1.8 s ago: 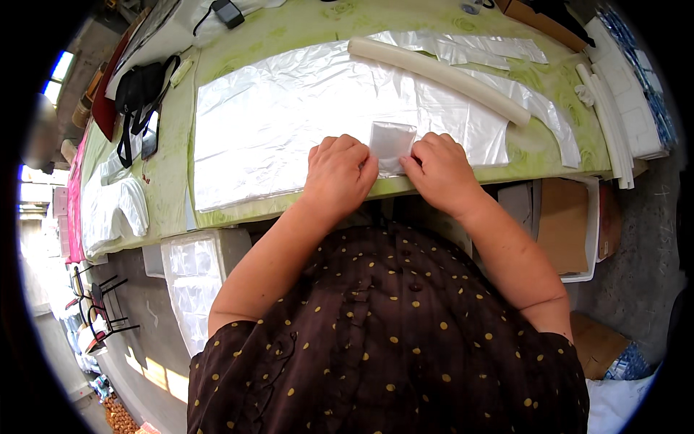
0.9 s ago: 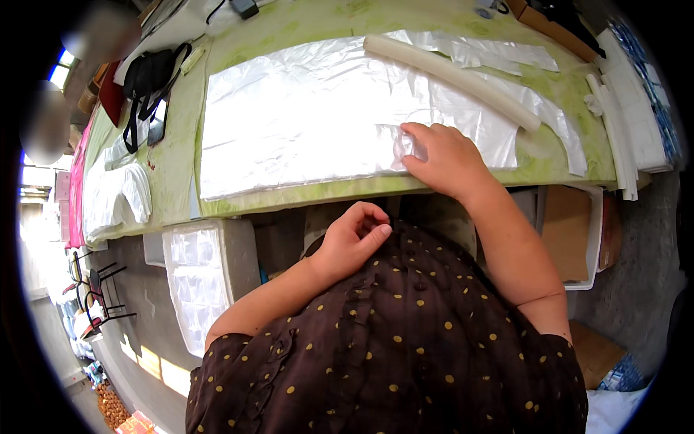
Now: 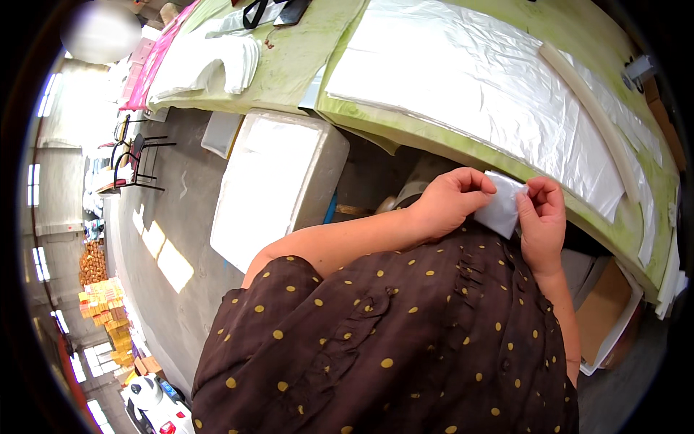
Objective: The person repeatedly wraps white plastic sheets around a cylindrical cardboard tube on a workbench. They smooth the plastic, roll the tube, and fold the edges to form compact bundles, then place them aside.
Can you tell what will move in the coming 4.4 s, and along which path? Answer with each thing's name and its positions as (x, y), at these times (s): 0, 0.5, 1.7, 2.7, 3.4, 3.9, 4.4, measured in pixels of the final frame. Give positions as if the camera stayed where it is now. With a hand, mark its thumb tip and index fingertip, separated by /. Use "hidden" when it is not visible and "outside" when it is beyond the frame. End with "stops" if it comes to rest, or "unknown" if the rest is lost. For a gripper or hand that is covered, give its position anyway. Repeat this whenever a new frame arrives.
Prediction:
cylindrical cardboard tube: (601, 117) (601, 117) (573, 137) (535, 138) stops
white plastic sheet: (500, 204) (252, 133) hidden hidden hidden hidden hidden
white plastic sheet: (499, 92) (499, 92) (499, 92) (501, 110) (522, 110) (476, 97) (484, 88)
left hand: (485, 196)/(487, 187) (240, 122)/(244, 120) (331, 90)/(329, 74) (591, 181)/(586, 173) (634, 148)/(624, 140) (419, 30)/(412, 21) (526, 126)/(536, 92)
right hand: (521, 195)/(528, 181) (505, 200)/(506, 187) (571, 194)/(589, 162) (580, 238)/(585, 224) (611, 176)/(629, 140) (635, 214)/(650, 212) (554, 193)/(561, 172)

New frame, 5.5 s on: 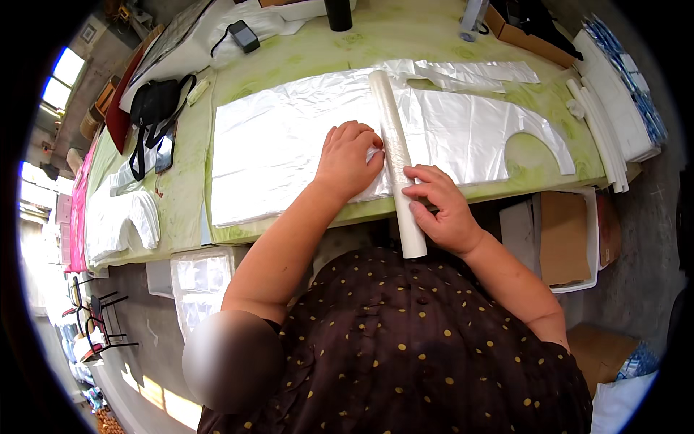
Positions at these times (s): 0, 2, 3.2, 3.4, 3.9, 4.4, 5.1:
cylindrical cardboard tube: (398, 161) (359, 168) (358, 164) (344, 165) (293, 173) (250, 174) (238, 162)
white plastic sheet: (336, 136) (352, 139) (324, 142) (310, 142) (283, 144) (251, 153) (233, 135)
left hand: (375, 146)/(373, 137) (363, 179)/(364, 135) (329, 155)/(343, 138) (330, 158)/(343, 132) (299, 206)/(298, 181) (278, 192)/(250, 159) (231, 153)/(245, 157)
right hand: (415, 206)/(410, 191) (491, 69)/(508, 72) (366, 201)/(358, 187) (341, 220)/(332, 213) (350, 252)/(343, 247) (361, 261)/(354, 259) (374, 245)/(363, 223)

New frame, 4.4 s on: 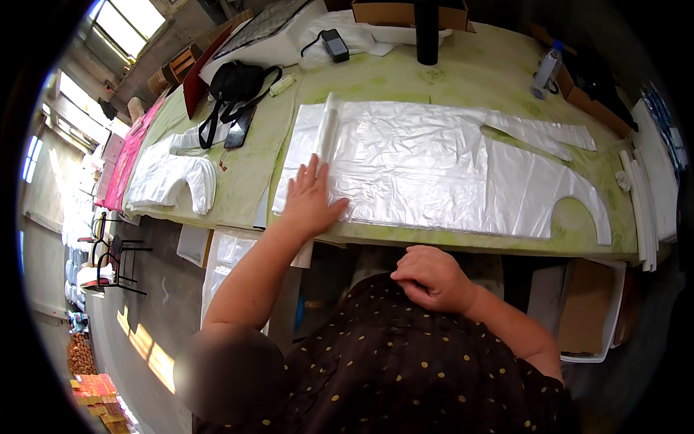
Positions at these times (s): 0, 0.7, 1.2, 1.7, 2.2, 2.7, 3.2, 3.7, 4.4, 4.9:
cylindrical cardboard tube: (318, 176) (310, 161) (409, 186) (452, 216) (459, 220) (497, 331) (492, 223) (503, 145) (508, 150) (508, 150)
white plastic sheet: (321, 157) (309, 137) (401, 157) (443, 196) (447, 203) (441, 197) (447, 210) (438, 209) (426, 191) (432, 247)
left hand: (340, 200)/(321, 163) (306, 152)/(317, 159) (420, 196)/(401, 166) (414, 151)/(393, 119) (413, 133)/(411, 136) (415, 136)/(407, 124) (426, 262)/(458, 226) (423, 248)/(452, 238) (434, 225)/(419, 185) (419, 233)/(431, 179)
right hand: (403, 281)/(399, 277) (419, 271)/(414, 248) (414, 277)/(431, 214) (466, 302)/(472, 248) (476, 308)/(486, 252) (512, 390)/(515, 369) (536, 277)/(543, 251) (528, 189)/(532, 158) (442, 211)/(444, 200) (441, 241)/(440, 224)

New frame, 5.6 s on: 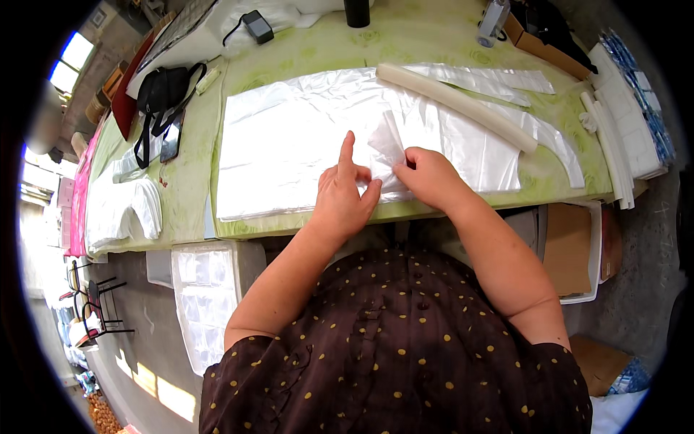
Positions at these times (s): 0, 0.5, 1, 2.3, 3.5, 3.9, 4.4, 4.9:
white plastic sheet: (388, 154) (385, 164) (400, 187) (398, 166) (246, 248) (217, 263) (216, 265) hidden
left hand: (375, 186)/(350, 136) (397, 203)/(396, 156) (375, 199)/(391, 177) (393, 245)/(393, 230) (229, 253)/(228, 243) (202, 269)/(202, 258) (203, 262)/(195, 252) (298, 192)/(295, 173)
right hand: (397, 168)/(404, 173) (404, 183)/(406, 164) (429, 205)/(419, 189) (408, 175)/(406, 147) (393, 236)/(387, 219) (387, 241)/(380, 230) (425, 219)/(421, 209) (508, 175)/(508, 142)

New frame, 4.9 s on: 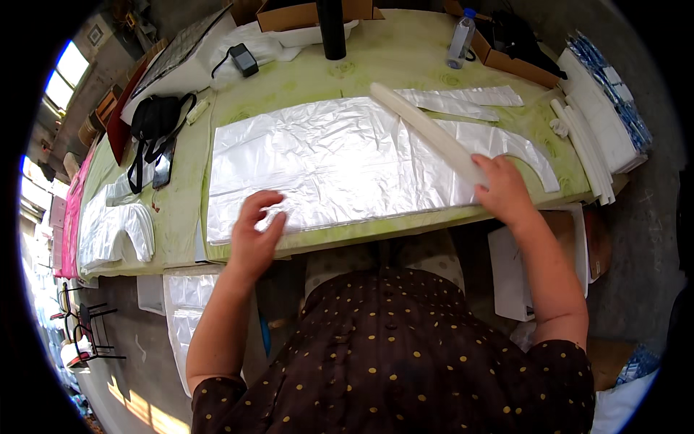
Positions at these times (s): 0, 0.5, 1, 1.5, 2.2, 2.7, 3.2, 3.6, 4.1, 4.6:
cylindrical cardboard tube: (436, 136) (392, 179) (383, 185) (383, 185) (383, 185) (383, 185) (374, 186) (353, 187) (350, 192) (344, 192)
white plastic sheet: (363, 161) (363, 161) (364, 169) (368, 174) (382, 159) (346, 170) (336, 167) (332, 164) (324, 166) (305, 172)
left hand: (282, 217)/(278, 200) (420, 209)/(420, 180) (454, 182)/(449, 176) (452, 174)/(445, 171) (372, 96)/(359, 84) (329, 157)/(321, 131) (350, 178)/(356, 141) (365, 183)/(363, 169) (353, 196)/(358, 178) (315, 224)/(318, 207)
right hand: (480, 188)/(478, 157) (448, 222)/(465, 197) (459, 237)/(455, 221) (481, 162)/(482, 140) (514, 149)/(524, 144) (501, 163)/(504, 151) (386, 233)/(378, 219) (406, 190)/(407, 168) (364, 134)/(367, 105) (345, 237)/(336, 221)

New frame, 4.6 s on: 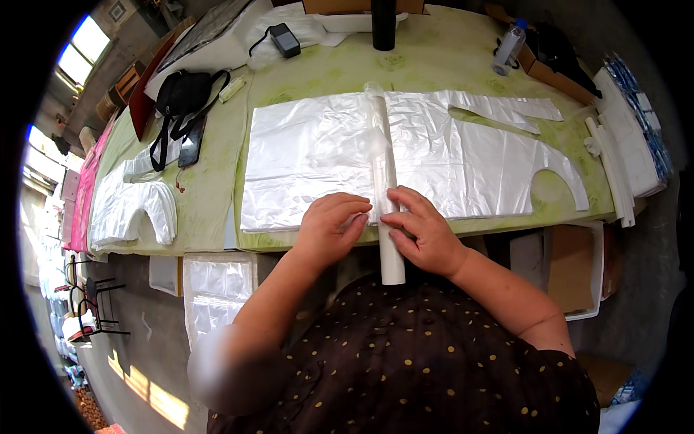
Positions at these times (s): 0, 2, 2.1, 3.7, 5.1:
cylindrical cardboard tube: (385, 187) (353, 205) (355, 207) (445, 218) (460, 205)
white plastic sheet: (352, 163) (352, 183) (354, 184) (433, 189) (427, 202)
left hand: (361, 218)/(367, 201) (352, 227)/(361, 215) (355, 230)/(364, 217) (400, 127)/(392, 121) (417, 256)/(445, 216)
right hand: (393, 234)/(386, 217) (409, 253)/(400, 243) (410, 254)/(400, 244) (481, 259)/(470, 246) (519, 241)/(521, 215)

